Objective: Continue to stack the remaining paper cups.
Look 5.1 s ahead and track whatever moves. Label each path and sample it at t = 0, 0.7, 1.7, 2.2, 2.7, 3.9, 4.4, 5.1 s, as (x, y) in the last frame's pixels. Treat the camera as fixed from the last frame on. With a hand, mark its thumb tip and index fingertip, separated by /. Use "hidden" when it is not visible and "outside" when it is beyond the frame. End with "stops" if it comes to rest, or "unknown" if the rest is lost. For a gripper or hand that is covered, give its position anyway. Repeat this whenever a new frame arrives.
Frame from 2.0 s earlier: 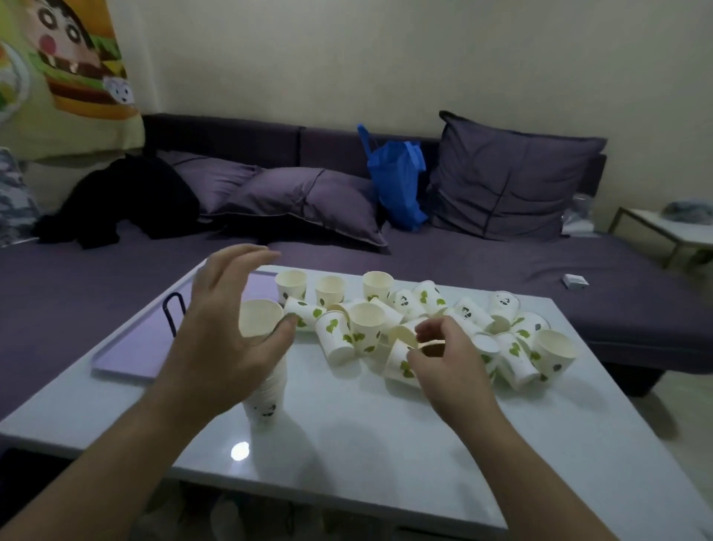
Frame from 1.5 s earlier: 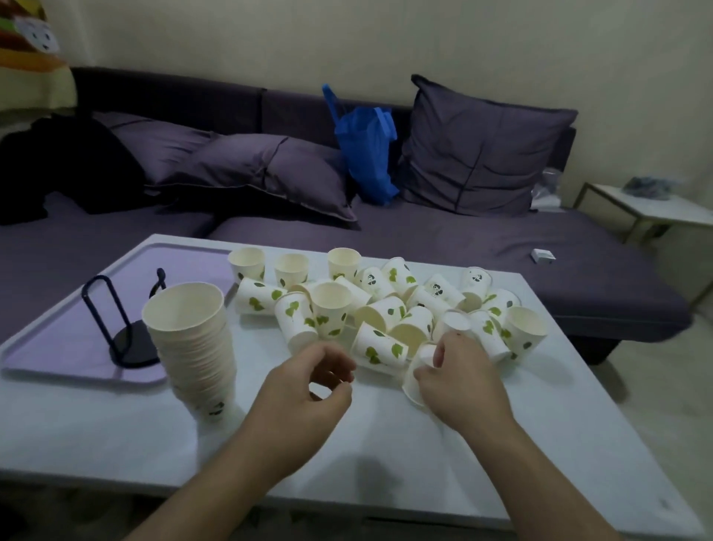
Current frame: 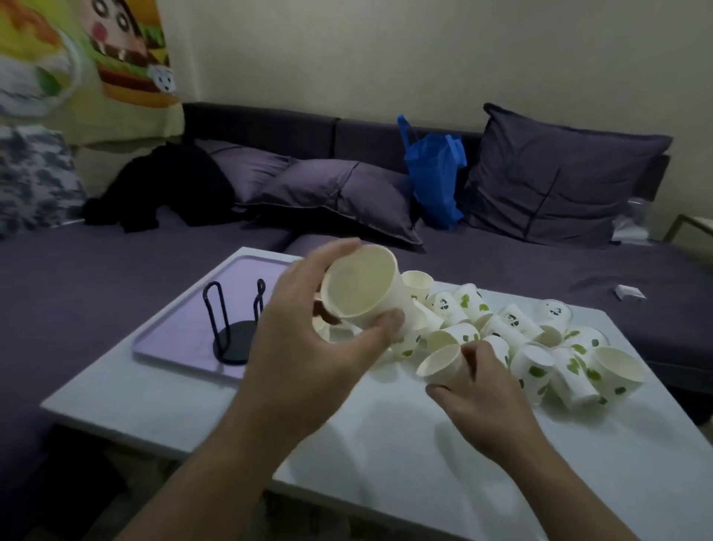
white paper cup with green leaves: (369, 289) (297, 323) hidden hidden hidden hidden hidden hidden
white paper cup with green leaves: (448, 367) (383, 278) (314, 294) (314, 294) (314, 294) hidden hidden hidden
white paper cup with green leaves: (371, 337) (371, 337) (371, 337) (369, 334) (389, 362) (292, 250) (312, 291) hidden
white paper cup with green leaves: (406, 327) (406, 327) (406, 327) (406, 327) (406, 327) (415, 307) (357, 233) (305, 278)
left hand: (405, 324)/(366, 249) (327, 362)/(287, 290) (335, 439)/(329, 437) (369, 417)/(360, 441) (405, 357)/(382, 353) (322, 282)/(283, 233) (330, 322)/(303, 281) (325, 340)/(304, 315)
right hand: (428, 388)/(454, 360) (372, 296)/(399, 260) (360, 345)/(388, 350) (368, 346)/(389, 370) (410, 378)/(406, 402) (424, 307)/(431, 311) (369, 240)/(374, 242) (393, 325)/(381, 299)

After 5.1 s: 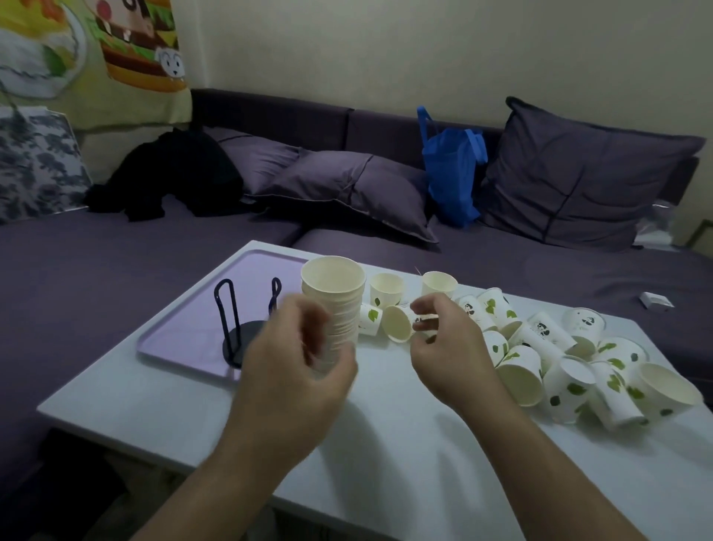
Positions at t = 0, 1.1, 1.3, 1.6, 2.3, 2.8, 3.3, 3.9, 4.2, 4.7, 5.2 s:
white paper cup with green leaves: (369, 320) (411, 359) (410, 418) (387, 402) (392, 396) (331, 216) (335, 281) hidden hidden hidden hidden
white paper cup with panda print: (401, 322) (401, 322) (401, 322) (401, 322) (443, 336) (449, 348) (437, 286) (343, 278) stops
white paper cup with green leaves: (492, 347) (492, 347) (492, 347) (492, 347) (492, 347) (492, 347) (492, 347) (492, 347) (492, 347) (491, 358) (471, 419)
left hand: (357, 354)/(335, 325) (423, 383)/(398, 381) (439, 388)/(406, 381) (413, 402)/(376, 375) (428, 402)/(385, 361) (377, 259)/(331, 193) (359, 322)/(329, 278) (356, 323)/(337, 277) (360, 344)/(313, 288) (436, 430)/(444, 412) (477, 445)/(447, 372)
right hand: (425, 336)/(412, 306) (411, 380)/(423, 352) (433, 428)/(422, 399) (430, 362)/(397, 319) (435, 366)/(441, 326) (429, 347)/(461, 321) (420, 294)/(461, 251) (361, 324)/(385, 240) (430, 385)/(415, 345) (488, 396)/(478, 350) (453, 397)/(437, 390)

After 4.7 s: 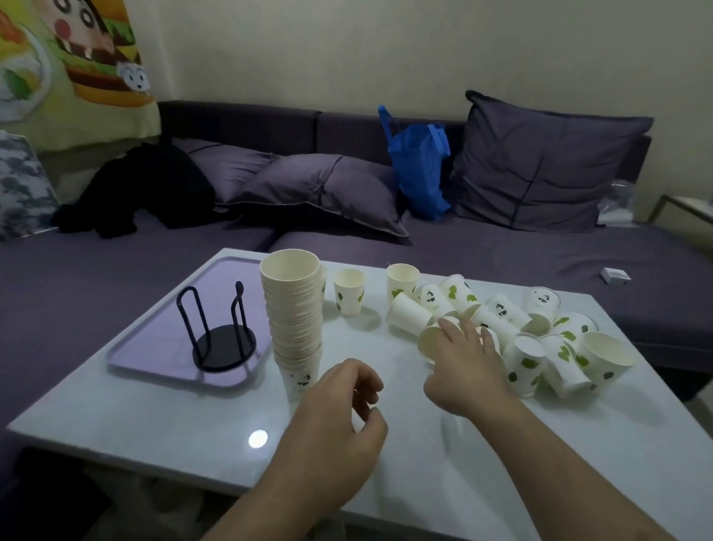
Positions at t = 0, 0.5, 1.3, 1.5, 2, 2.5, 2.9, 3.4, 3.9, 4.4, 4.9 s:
white paper cup with green leaves: (439, 338) (391, 388) (383, 358) (355, 299) (281, 225) (272, 242) (291, 269) hidden hidden hidden hidden
white paper cup with green leaves: (486, 340) (486, 340) (443, 351) (420, 359) (402, 352) (375, 295) (350, 208) (288, 259) stops
white paper cup with green leaves: (349, 291) (349, 291) (349, 291) (349, 291) (349, 291) (349, 291) (349, 291) (349, 291) (349, 291) (345, 290) (344, 396)
left hand: (381, 407)/(385, 390) (419, 417)/(391, 353) (414, 375)/(375, 327) (387, 320)/(350, 269) (302, 258)/(282, 221) (296, 266)/(276, 236) (312, 311)/(292, 270) (307, 300)/(283, 264) (294, 365)/(290, 364) (279, 383)/(289, 390) (364, 415)/(336, 389)
right hand: (443, 375)/(435, 333) (394, 375)/(381, 370) (433, 356)/(436, 345) (406, 363)/(419, 340) (389, 360)/(403, 327) (366, 297)/(390, 262) (345, 211)/(378, 176) (333, 290)/(348, 245) (382, 338)/(379, 314) (368, 324)/(349, 304) (370, 382)/(368, 388)

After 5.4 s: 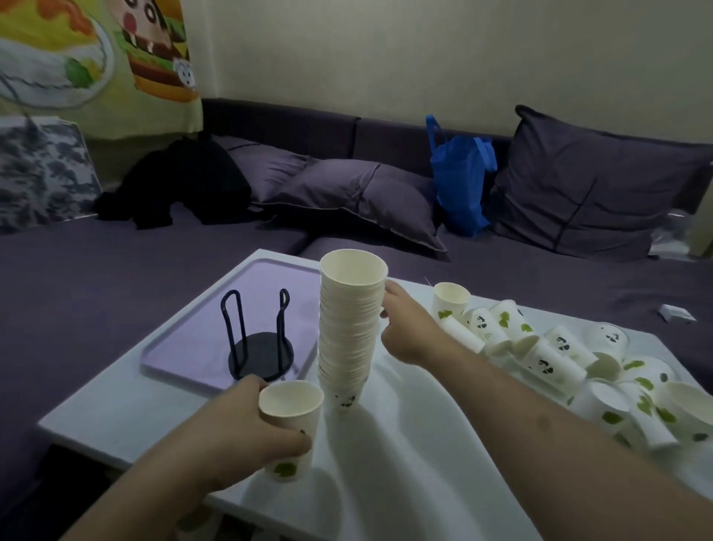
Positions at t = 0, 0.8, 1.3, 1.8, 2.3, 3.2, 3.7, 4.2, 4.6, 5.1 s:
white paper cup with green leaves: (290, 427) (285, 398) (325, 212) (353, 269) hidden hidden hidden hidden hidden hidden
white paper cup with green leaves: hidden (439, 372) (469, 362) (459, 224) (354, 264) (373, 268) stops
white paper cup with green leaves: (599, 411) (599, 411) (599, 411) (599, 411) (599, 411) (598, 417) (559, 414) (530, 442) (519, 424) (388, 177)
white paper cup with green leaves: (647, 417) (647, 417) (647, 417) (647, 417) (647, 417) hidden hidden (604, 414) (567, 412) (514, 368)
left hand: (312, 456)/(285, 411) (309, 407)/(282, 379) (369, 239)/(311, 193) (380, 306)/(341, 254) (378, 319)/(322, 244) (517, 448)/(523, 441) (566, 466)/(509, 396) (569, 461)/(512, 402) (547, 434)/(512, 353) (430, 203)/(387, 124)
right hand: (389, 328)/(358, 309) (435, 350)/(484, 382) (450, 364)/(504, 335) (453, 238)/(499, 192) (357, 289)/(391, 221) (606, 415)/(621, 398) (603, 394)/(614, 401) (617, 423)/(643, 397) (566, 437)/(586, 407) (492, 393)/(518, 359)

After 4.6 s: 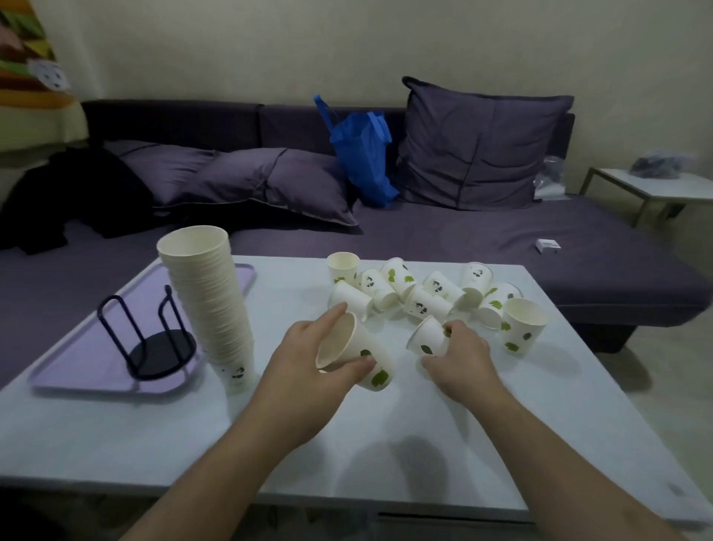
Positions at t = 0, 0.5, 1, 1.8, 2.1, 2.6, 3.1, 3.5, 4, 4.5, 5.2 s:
white paper cup with green leaves: (355, 352) (140, 159) (162, 221) (196, 266) hidden hidden hidden hidden hidden hidden hidden
white paper cup with green leaves: (430, 339) (356, 309) (304, 255) (234, 218) (216, 248) (200, 239) (201, 236) (201, 236) (201, 236) (201, 236) hidden
white paper cup: (350, 300) (350, 300) (350, 300) (350, 300) (350, 300) (350, 300) (350, 300) (336, 304) (315, 378) (301, 387) (211, 227)
white paper cup with green leaves: (343, 269) (343, 269) (343, 269) (343, 269) (343, 269) (343, 269) (343, 269) (343, 269) (343, 269) (335, 269) (327, 304)
left hand: (368, 354)/(345, 297) (191, 182)/(135, 119) (212, 257)/(148, 189) (240, 287)/(211, 239) (241, 287)/(205, 237) (233, 340)/(187, 312) (298, 367)/(302, 352) (307, 362)/(311, 350) (315, 341)/(293, 333) (306, 374)/(297, 343) (220, 236)/(157, 189)
right hand: (425, 358)/(444, 332) (340, 335)/(358, 302) (281, 276)/(306, 237) (205, 254)/(232, 200) (224, 259)/(256, 198) (304, 347)/(314, 317) (337, 326)/(342, 292) (330, 323)/(347, 290) (348, 374)/(323, 355) (338, 293)/(329, 283) (334, 330)/(331, 315)

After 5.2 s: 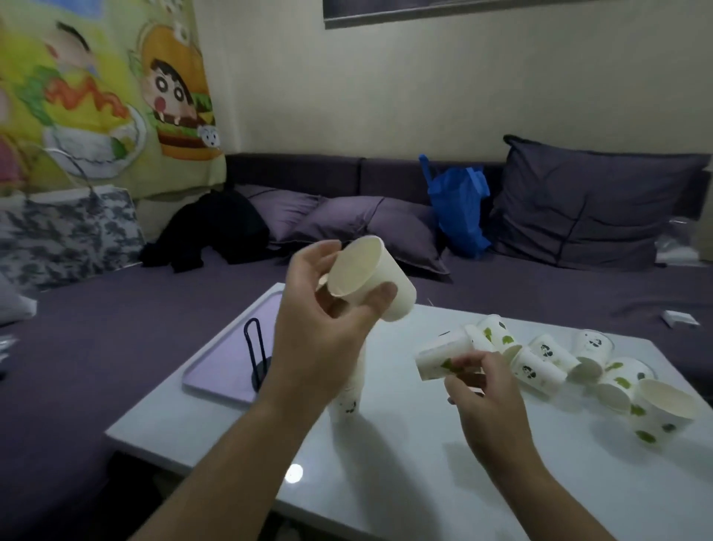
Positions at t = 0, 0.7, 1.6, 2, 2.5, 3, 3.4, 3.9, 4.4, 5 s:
white paper cup: (372, 278) (342, 282) hidden hidden hidden hidden hidden hidden hidden hidden
white paper cup with green leaves: (444, 355) (420, 320) (364, 284) (340, 272) stops
white paper cup with panda print: (472, 339) (472, 339) (472, 339) (472, 339) (472, 339) (451, 339) (443, 340) (423, 387) (419, 387) (421, 358)
white paper cup with green leaves: (499, 337) (499, 337) (499, 337) (499, 337) (499, 337) (499, 337) (499, 337) (499, 337) (462, 337) (468, 368)
left hand: (394, 290)/(347, 247) (363, 309)/(323, 261) (374, 331)/(345, 290) (353, 332)/(312, 297) (435, 395)/(434, 379) (427, 387)/(428, 371) (426, 395)/(426, 380) (441, 380)/(425, 380) (436, 384)/(420, 374) (447, 351)/(426, 333)
right hand: (453, 382)/(454, 367) (430, 350)/(433, 338) (400, 334)/(398, 297) (441, 394)/(438, 369) (476, 391)/(475, 355) (463, 362)/(462, 330) (439, 364)/(430, 354) (466, 365)/(463, 370) (461, 346)/(459, 326) (455, 360)/(463, 357)

